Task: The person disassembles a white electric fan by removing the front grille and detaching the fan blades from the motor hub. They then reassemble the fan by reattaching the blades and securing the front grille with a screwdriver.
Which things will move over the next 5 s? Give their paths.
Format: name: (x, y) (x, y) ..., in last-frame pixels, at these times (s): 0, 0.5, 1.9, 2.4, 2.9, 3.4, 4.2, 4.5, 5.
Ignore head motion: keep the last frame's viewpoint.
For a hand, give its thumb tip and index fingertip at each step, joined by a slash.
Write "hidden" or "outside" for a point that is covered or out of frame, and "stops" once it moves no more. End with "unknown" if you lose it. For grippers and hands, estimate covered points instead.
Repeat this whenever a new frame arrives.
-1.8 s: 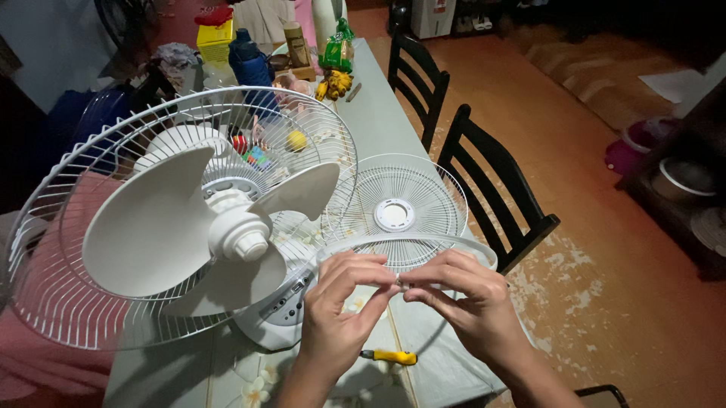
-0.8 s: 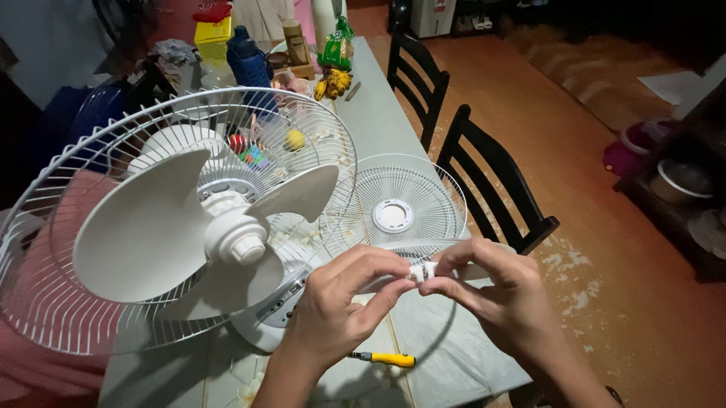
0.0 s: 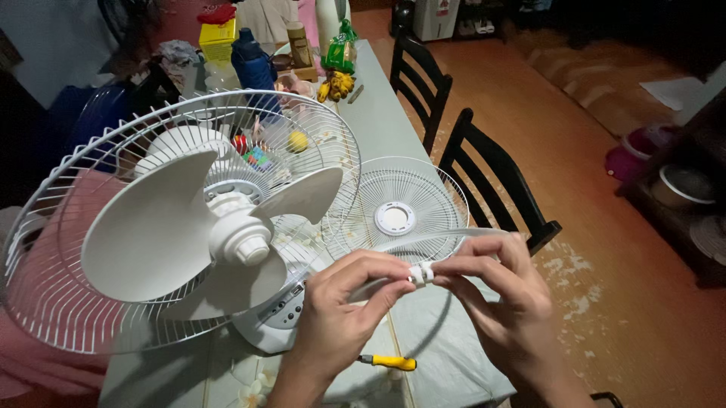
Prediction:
white plastic grille rim ring: (420, 273) (417, 284) (417, 293) (417, 293) (418, 293) (418, 295) (419, 295) (418, 295) (423, 292)
left hand: (409, 287)/(407, 272) (409, 300)/(406, 288) (408, 312)/(405, 295) (409, 311)/(405, 298) (407, 310)/(405, 299) (406, 313)/(404, 301) (408, 309)/(408, 295) stops
right hand: (437, 281)/(438, 260) (438, 303)/(439, 284) (438, 303)/(428, 286) (437, 301)/(431, 288) (437, 301)/(431, 288) (438, 302)/(432, 289) (438, 303)/(435, 288) (439, 301)/(439, 288) (445, 301)/(443, 288)

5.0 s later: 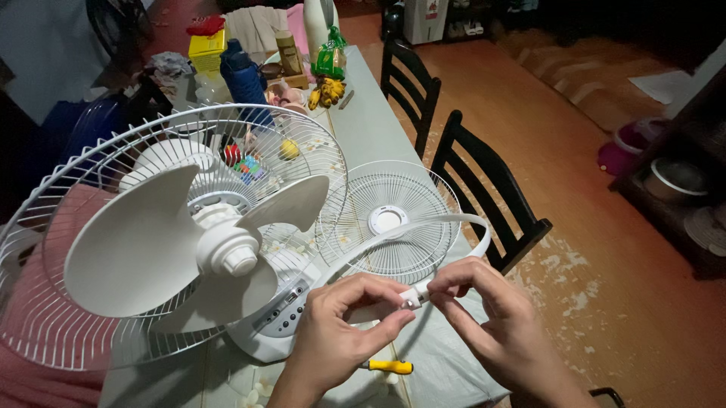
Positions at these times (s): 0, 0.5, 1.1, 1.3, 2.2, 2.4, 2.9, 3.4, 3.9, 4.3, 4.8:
white plastic grille rim ring: (415, 295) (417, 294) (415, 291) (416, 288) (411, 298) (413, 299) (407, 298) (394, 293) (383, 296) (363, 305) (317, 327)
left hand: (404, 315)/(401, 302) (410, 314)/(405, 300) (406, 312)/(401, 296) (403, 307)/(401, 295) (399, 316)/(396, 301) (397, 319)/(399, 307) (392, 311)/(393, 298) (379, 310)/(381, 298) (369, 313)/(364, 300) (347, 326)/(343, 314) (303, 351)/(292, 341)
right hand: (437, 303)/(435, 291) (437, 307)/(436, 293) (434, 301)/(432, 287) (435, 300)/(433, 286) (429, 312)/(432, 297) (429, 312)/(428, 302) (419, 314)/(422, 298) (410, 309)/(408, 292) (403, 313)/(402, 299) (382, 319)/(385, 309) (343, 343)/(340, 325)

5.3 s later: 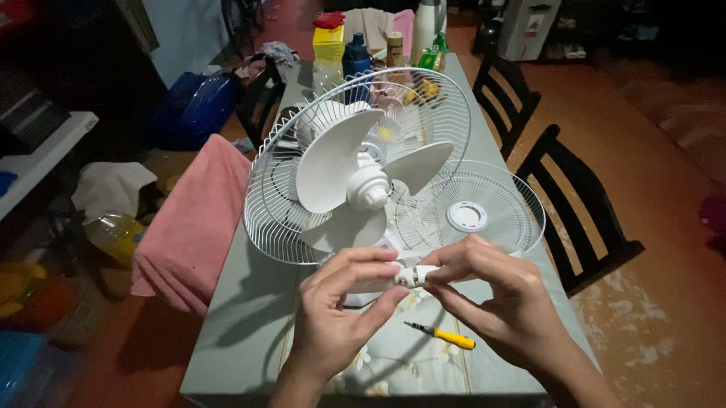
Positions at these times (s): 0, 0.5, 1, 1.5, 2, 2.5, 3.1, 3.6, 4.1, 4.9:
white plastic grille rim ring: (414, 275) (414, 273) (430, 261) (421, 260) (415, 259) (414, 260) (416, 259) (414, 258) (410, 256) (406, 226)
left hand: (398, 292)/(394, 270) (404, 285)/(403, 269) (420, 274)/(415, 264) (410, 275)/(405, 263) (407, 279)/(399, 261) (406, 282)/(398, 262) (404, 274)/(401, 262) (400, 272)/(399, 259) (397, 271)/(395, 259) (393, 242)/(389, 230)
right hand: (435, 297)/(431, 278) (435, 289)/(431, 273) (449, 272)/(448, 265) (439, 272)/(438, 265) (434, 272)/(433, 265) (436, 270)/(435, 266) (435, 272)/(434, 265) (431, 271)/(430, 266) (429, 267)/(428, 261) (426, 240)/(425, 232)

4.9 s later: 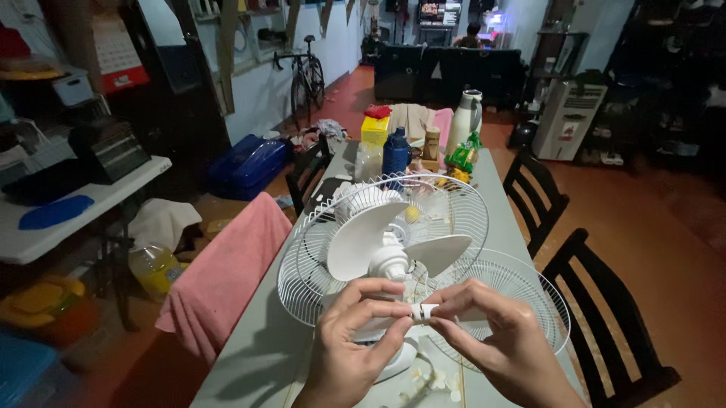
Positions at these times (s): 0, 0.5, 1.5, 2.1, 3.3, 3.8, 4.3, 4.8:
white plastic grille rim ring: (421, 313) (419, 315) (425, 338) (426, 333) (439, 397) outside outside outside
left hand: (407, 327)/(405, 315) (404, 327)/(400, 318) (414, 354)/(411, 341) (412, 347)/(411, 335) outside/(426, 373) outside outside outside
right hand: (438, 329)/(438, 321) (434, 333)/(432, 320) (443, 353)/(440, 342) (443, 349)/(443, 340) outside/(446, 386) outside outside outside

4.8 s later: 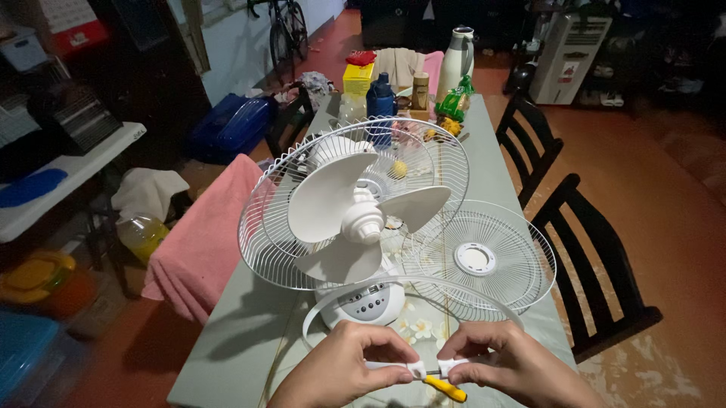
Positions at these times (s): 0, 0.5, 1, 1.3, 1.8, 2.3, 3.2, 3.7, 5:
white plastic grille rim ring: (429, 368) (426, 348) (424, 330) (424, 332) (427, 324) (435, 316) (441, 329) (444, 327) (453, 330)
left hand: (409, 380)/(413, 364) (413, 360)/(412, 343) (410, 342)/(407, 330) (411, 339)/(409, 325) (419, 334)/(415, 316) (423, 325)/(424, 308) (433, 348)/(432, 319) (430, 351)/(441, 335) (441, 345)/(448, 320)
right hand: (451, 380)/(443, 364) (440, 359)/(446, 356) (437, 344)/(438, 335) (442, 342)/(435, 330) (446, 334)/(446, 330) (454, 328)/(443, 316) (459, 337)/(445, 327) (464, 335)/(450, 325) (468, 336)/(456, 329)

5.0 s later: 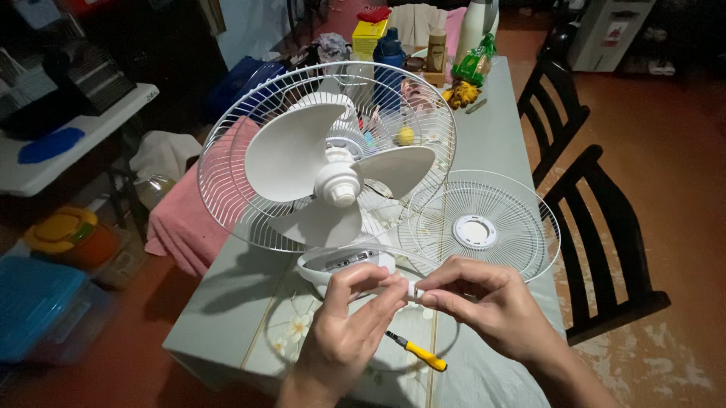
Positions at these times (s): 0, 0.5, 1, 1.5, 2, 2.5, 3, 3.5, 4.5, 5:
white plastic grille rim ring: (413, 291) (411, 290) (412, 295) (408, 297) (403, 300) (414, 311) (414, 312) (412, 307) (409, 300) (410, 314)
left hand: (399, 306)/(403, 280) (391, 310)/(401, 286) (394, 311)/(400, 289) (391, 308)/(394, 287) (397, 321)/(384, 289) (387, 325)/(385, 303) (398, 335)/(392, 307) (402, 322)/(398, 308) (392, 313)/(387, 300) (389, 320)/(392, 305)
right hand: (430, 299)/(421, 292) (428, 299)/(420, 292) (427, 303)/(420, 295) (425, 307)/(416, 297) (421, 311)/(415, 298) (442, 325)/(431, 301) (441, 327)/(428, 301) (430, 322)/(420, 306) (430, 309)/(421, 301) (420, 317)/(413, 307)

